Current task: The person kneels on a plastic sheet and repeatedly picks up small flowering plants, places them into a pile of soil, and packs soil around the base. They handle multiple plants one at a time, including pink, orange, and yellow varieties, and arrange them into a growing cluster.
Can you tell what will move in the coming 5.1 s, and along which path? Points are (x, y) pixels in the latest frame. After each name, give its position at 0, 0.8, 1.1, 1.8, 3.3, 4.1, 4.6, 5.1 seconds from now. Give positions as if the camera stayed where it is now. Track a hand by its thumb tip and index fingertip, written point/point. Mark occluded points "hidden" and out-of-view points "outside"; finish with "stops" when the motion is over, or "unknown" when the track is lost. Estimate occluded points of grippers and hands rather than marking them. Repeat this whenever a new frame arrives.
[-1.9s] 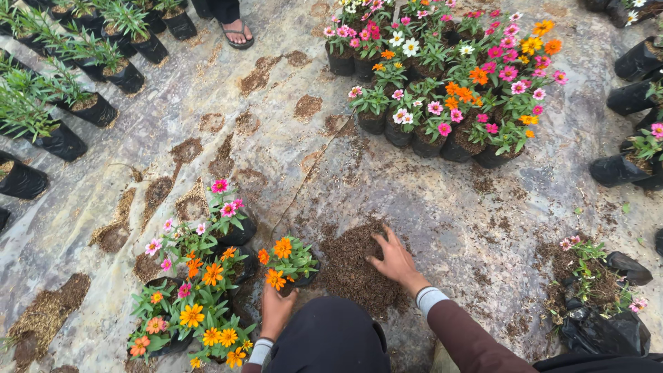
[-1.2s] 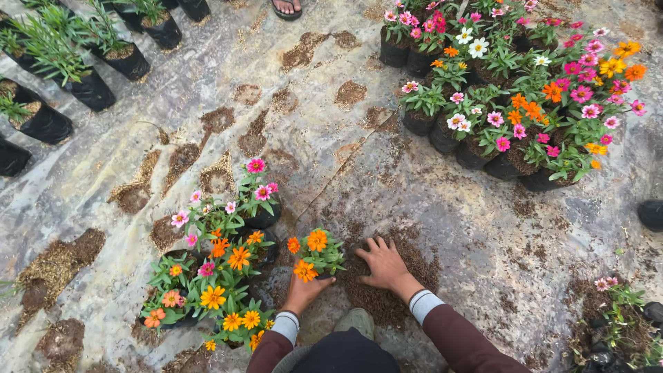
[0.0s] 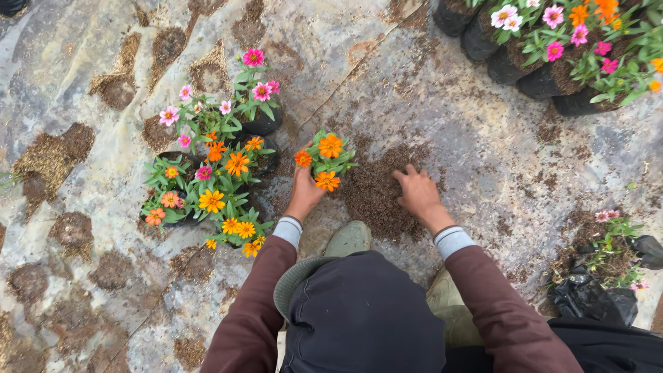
orange zinnia plant in black bag: (326, 163) (321, 157) (319, 155) (321, 145) (313, 130) (316, 130) stops
left hand: (334, 176)/(324, 151) (327, 178)/(316, 151) (316, 177)/(303, 163) (310, 163)/(296, 147) (317, 139)/(307, 128) (325, 168)/(322, 154) (330, 168)/(329, 161) (330, 168)/(331, 160)
right hand: (402, 202)/(393, 172) (409, 200)/(406, 177) (411, 201)/(406, 172) (415, 201)/(408, 167) (332, 157)/(332, 131) (340, 155)/(334, 128) (340, 155)/(338, 134) (343, 151)/(343, 126)

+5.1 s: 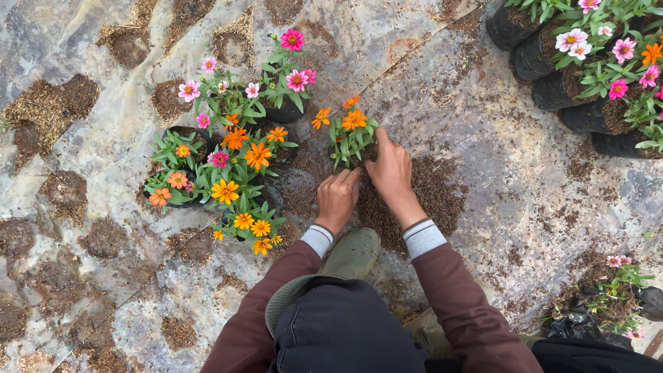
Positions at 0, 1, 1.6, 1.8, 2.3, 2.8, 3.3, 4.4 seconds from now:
orange zinnia plant in black bag: (350, 138) (345, 145) (352, 150) (358, 151) (351, 152) (353, 148) (348, 150) (344, 136)
left hand: (357, 178)/(359, 170) (345, 183)/(349, 174) (326, 138)/(338, 129) (336, 134)/(352, 132) (317, 139)/(335, 126) (333, 146)/(335, 135) (343, 170)/(334, 160) (322, 146)/(317, 134)
right hand: (373, 161)/(378, 135) (363, 166)/(368, 144) (366, 172)/(370, 156) (364, 171)/(371, 156) (395, 182)/(404, 159) (400, 213)/(402, 190) (421, 207)/(429, 192) (415, 217)/(419, 192)

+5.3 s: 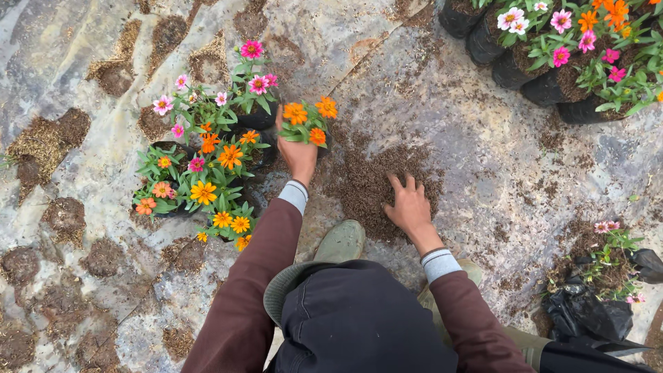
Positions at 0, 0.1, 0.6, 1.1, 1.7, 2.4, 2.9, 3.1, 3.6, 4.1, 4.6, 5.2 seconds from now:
left hand: (316, 125)/(281, 106) (310, 125)/(287, 112) (320, 147)/(280, 119) (320, 137)/(280, 113) (306, 129)/(283, 121) (310, 129)/(288, 117) (304, 128)/(286, 123) (300, 131)/(284, 125) (306, 134)/(290, 128) (305, 128)/(288, 124) (312, 127)/(294, 123) (310, 126)/(294, 121)
right hand: (387, 208)/(391, 174) (389, 213)/(390, 179) (393, 208)/(391, 182) (392, 209)/(392, 183) (401, 202)/(398, 185) (400, 207)/(403, 182) (403, 205)/(405, 182) (404, 191)/(409, 176) (325, 131)/(328, 120) (324, 144)/(319, 124) (329, 134)/(327, 121) (342, 130)/(331, 123)

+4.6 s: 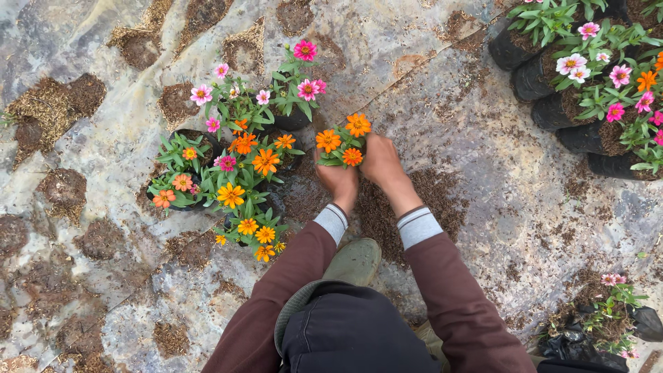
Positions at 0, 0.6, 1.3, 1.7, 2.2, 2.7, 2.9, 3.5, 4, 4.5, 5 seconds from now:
orange zinnia plant in black bag: (343, 145) (344, 144) (349, 145) (351, 148) (357, 146) (366, 154) (356, 158) (351, 158) (342, 150) (347, 173) (358, 155)
left hand: (351, 147)/(334, 140) (351, 146)/(335, 139) (356, 154)/(340, 138) (358, 158)/(342, 144) (366, 155)/(347, 142) (368, 167)/(350, 146) (348, 188)/(326, 167) (336, 179)/(334, 172) (327, 171)/(324, 165) (326, 164)/(337, 145) (369, 178)/(341, 147)
right hand: (368, 157)/(367, 143) (382, 155)/(371, 146) (377, 165)/(375, 141) (376, 183)/(377, 167) (376, 183)/(379, 168) (381, 177)/(388, 162) (401, 175)/(409, 158) (400, 225)/(396, 206) (399, 234)/(401, 212) (403, 235)/(403, 215) (403, 236)/(404, 220)

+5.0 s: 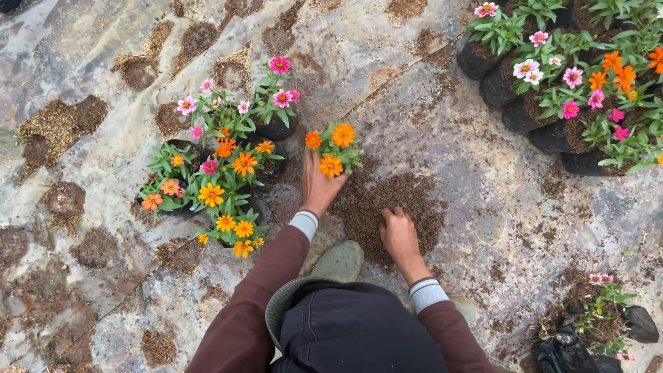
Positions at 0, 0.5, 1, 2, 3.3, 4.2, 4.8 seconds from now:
orange zinnia plant in black bag: (335, 151) (320, 140) (313, 142) (333, 147) (331, 153) (342, 144) (429, 9)
left hand: (346, 172)/(318, 144) (336, 146)/(318, 143) (330, 148)/(324, 141) (337, 167)/(324, 143) (317, 159)/(317, 155) (322, 150)/(325, 140) (320, 123)/(316, 108)
right hand: (383, 227)/(383, 212) (367, 198)/(371, 183) (345, 160)/(344, 148) (349, 164)/(355, 145) (363, 151)/(356, 138) (363, 154)/(363, 143) (439, 32)/(432, 25)

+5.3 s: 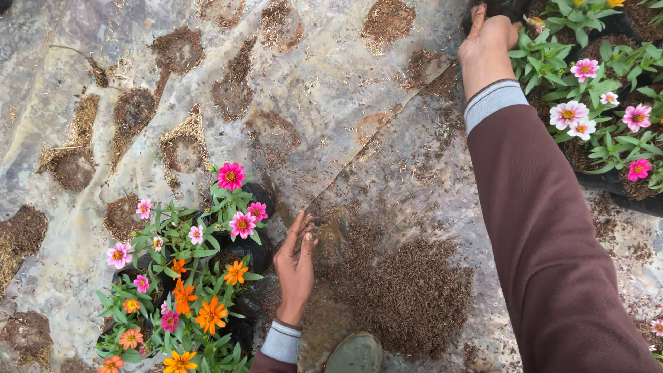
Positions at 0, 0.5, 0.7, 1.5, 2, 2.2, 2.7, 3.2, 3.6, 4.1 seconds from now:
orange zinnia plant in black bag: (501, 12) (531, 24) (531, 24) (531, 24) (531, 24) (531, 24) hidden hidden hidden hidden
yellow zinnia plant in black bag: (186, 366) (186, 366) (186, 366) outside outside outside (320, 294) (284, 309) (304, 306) (363, 286)
left hand: (308, 235)/(301, 212) (273, 235)/(284, 226) (270, 243)/(283, 233) (231, 358)/(234, 346) outside/(226, 365) (240, 372)/(250, 368) (311, 292)/(326, 288) (284, 311)/(298, 304) (282, 303)/(289, 295) (337, 282)/(345, 278)
right hand: (500, 21)/(512, 14) (403, 213)/(396, 189) (386, 324)/(387, 289) (390, 336)/(402, 306) (424, 355)/(451, 331) (418, 357)/(444, 328) (438, 341)/(453, 310) (384, 315)/(378, 274) (350, 311)/(332, 279) (391, 339)/(392, 326)

